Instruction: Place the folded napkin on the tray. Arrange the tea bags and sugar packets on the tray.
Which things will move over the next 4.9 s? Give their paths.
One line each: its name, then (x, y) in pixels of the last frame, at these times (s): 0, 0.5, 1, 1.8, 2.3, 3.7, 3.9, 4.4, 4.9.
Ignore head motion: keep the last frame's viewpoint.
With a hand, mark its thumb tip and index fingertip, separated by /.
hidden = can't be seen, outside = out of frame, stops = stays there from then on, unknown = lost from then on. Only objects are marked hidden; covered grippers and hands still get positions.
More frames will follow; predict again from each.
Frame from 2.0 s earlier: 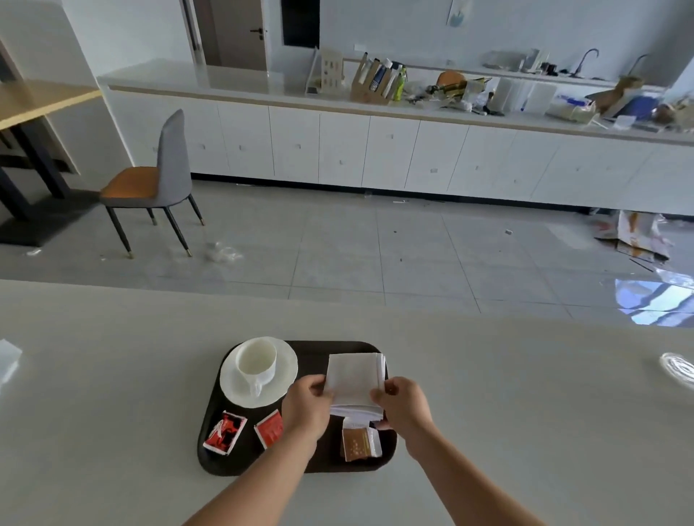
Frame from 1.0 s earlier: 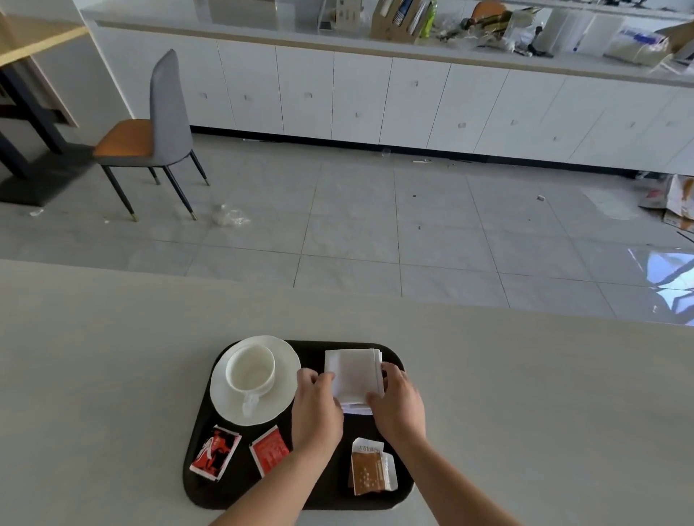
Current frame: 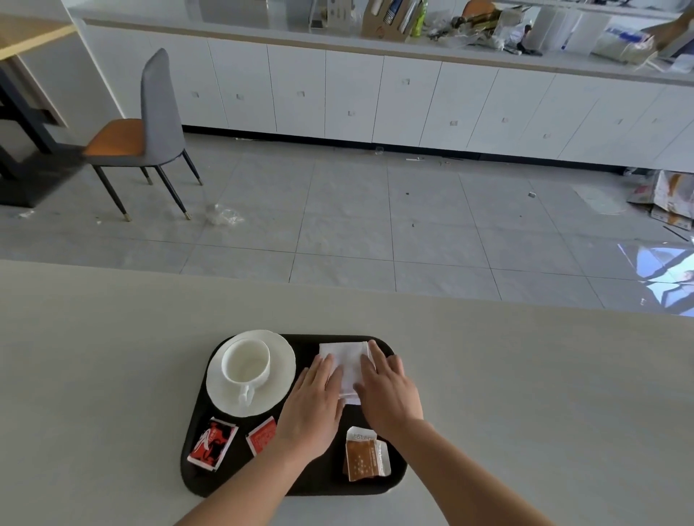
red and black tea bag: (213, 444) (221, 440) (238, 438) (263, 445) (250, 450) (287, 449) (290, 448) (301, 453) (302, 453)
red tea bag: (262, 436) (262, 436) (262, 436) (262, 436) (275, 452) hidden hidden hidden hidden
left hand: (342, 395)/(341, 362) (221, 478)/(214, 444) (252, 484)/(246, 452) (273, 464)/(256, 435) (251, 462)/(233, 431) (268, 445)/(268, 426) (275, 446)/(271, 424) (288, 450)/(285, 427) (292, 453)/(288, 433)
right hand: (358, 384)/(363, 351) (376, 451)/(373, 431) (292, 463)/(295, 443) (284, 467)/(285, 462) (278, 456)/(285, 429) (295, 445)/(298, 444) (299, 449)/(303, 440) (372, 438)/(366, 423) (379, 455)/(384, 430)

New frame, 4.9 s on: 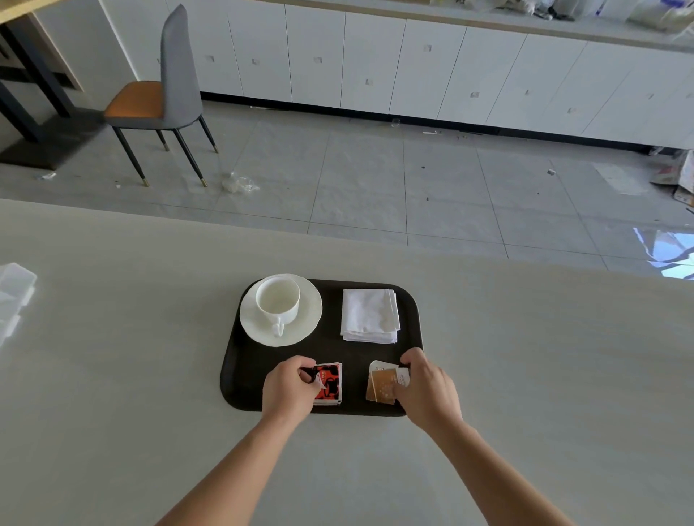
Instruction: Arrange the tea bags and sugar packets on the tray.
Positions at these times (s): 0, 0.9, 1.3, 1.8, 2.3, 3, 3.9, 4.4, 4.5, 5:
red and black tea bag: (327, 383) (327, 383) (327, 383) (327, 383) (328, 383) (330, 383) (332, 384) (347, 384) stops
brown and white sugar packets: (383, 384) (386, 382) (381, 384) (382, 385) (392, 384) (381, 382) (366, 387) (373, 384) stops
left hand: (320, 379)/(316, 362) (320, 379)/(316, 362) (319, 379)/(315, 363) (320, 380)/(316, 363) (319, 379)/(315, 363) (320, 378)/(315, 359) (323, 379)/(315, 356) (337, 380)/(333, 358) stops
right hand: (400, 384)/(405, 363) (404, 367)/(396, 375) (393, 376)/(388, 378) (393, 382)/(403, 368) (417, 360)/(394, 368) (386, 373)/(386, 354) (372, 380)/(380, 370) (381, 383)/(387, 365) (380, 382)/(388, 362) (377, 382)/(374, 352)

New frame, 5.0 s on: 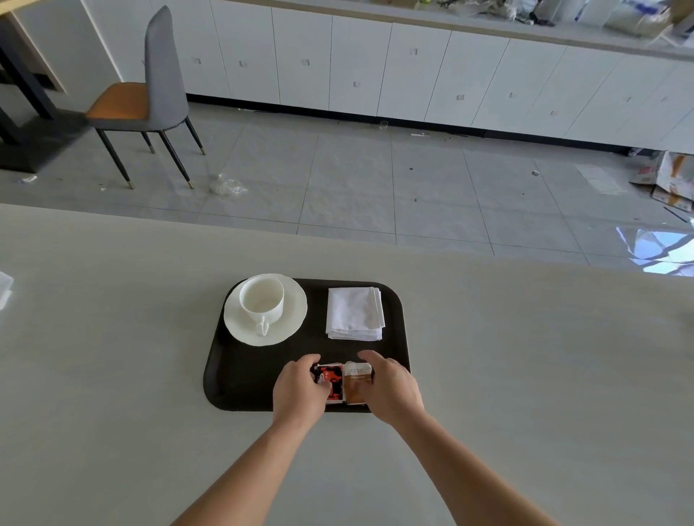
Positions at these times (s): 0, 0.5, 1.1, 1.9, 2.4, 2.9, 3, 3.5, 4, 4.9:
left hand: (327, 377)/(318, 352) (324, 376)/(315, 357) (345, 391)/(328, 352) (335, 392)/(327, 359) (332, 393)/(323, 360) (334, 391)/(326, 358) (333, 392)/(325, 358) (330, 383)/(322, 357) (327, 379)/(320, 355) (323, 376)/(314, 352)
right hand: (361, 379)/(359, 349) (363, 378)/(370, 360) (366, 384)/(371, 367) (354, 357)/(354, 360) (355, 357)/(352, 364) (362, 358)/(359, 362) (361, 359)/(360, 352) (376, 371)/(377, 365) (371, 372)/(373, 359) (372, 377)/(377, 353)

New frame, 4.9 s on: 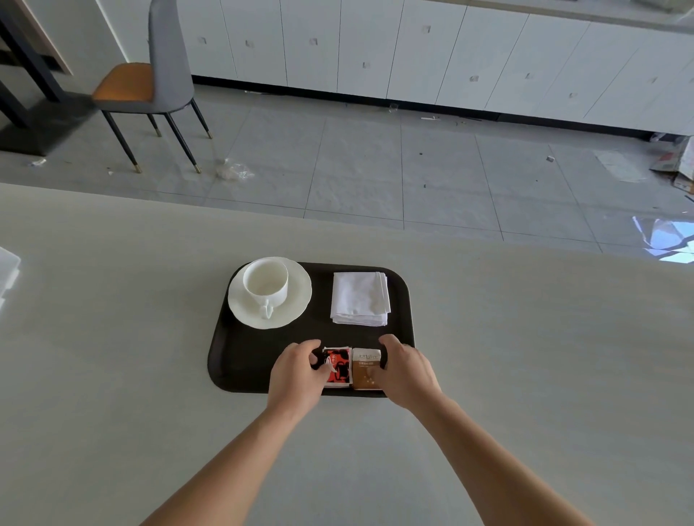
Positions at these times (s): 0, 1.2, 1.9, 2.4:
right hand: (376, 362)/(382, 338) (378, 356)/(379, 336) (392, 357)/(384, 339) (395, 357)/(386, 342)

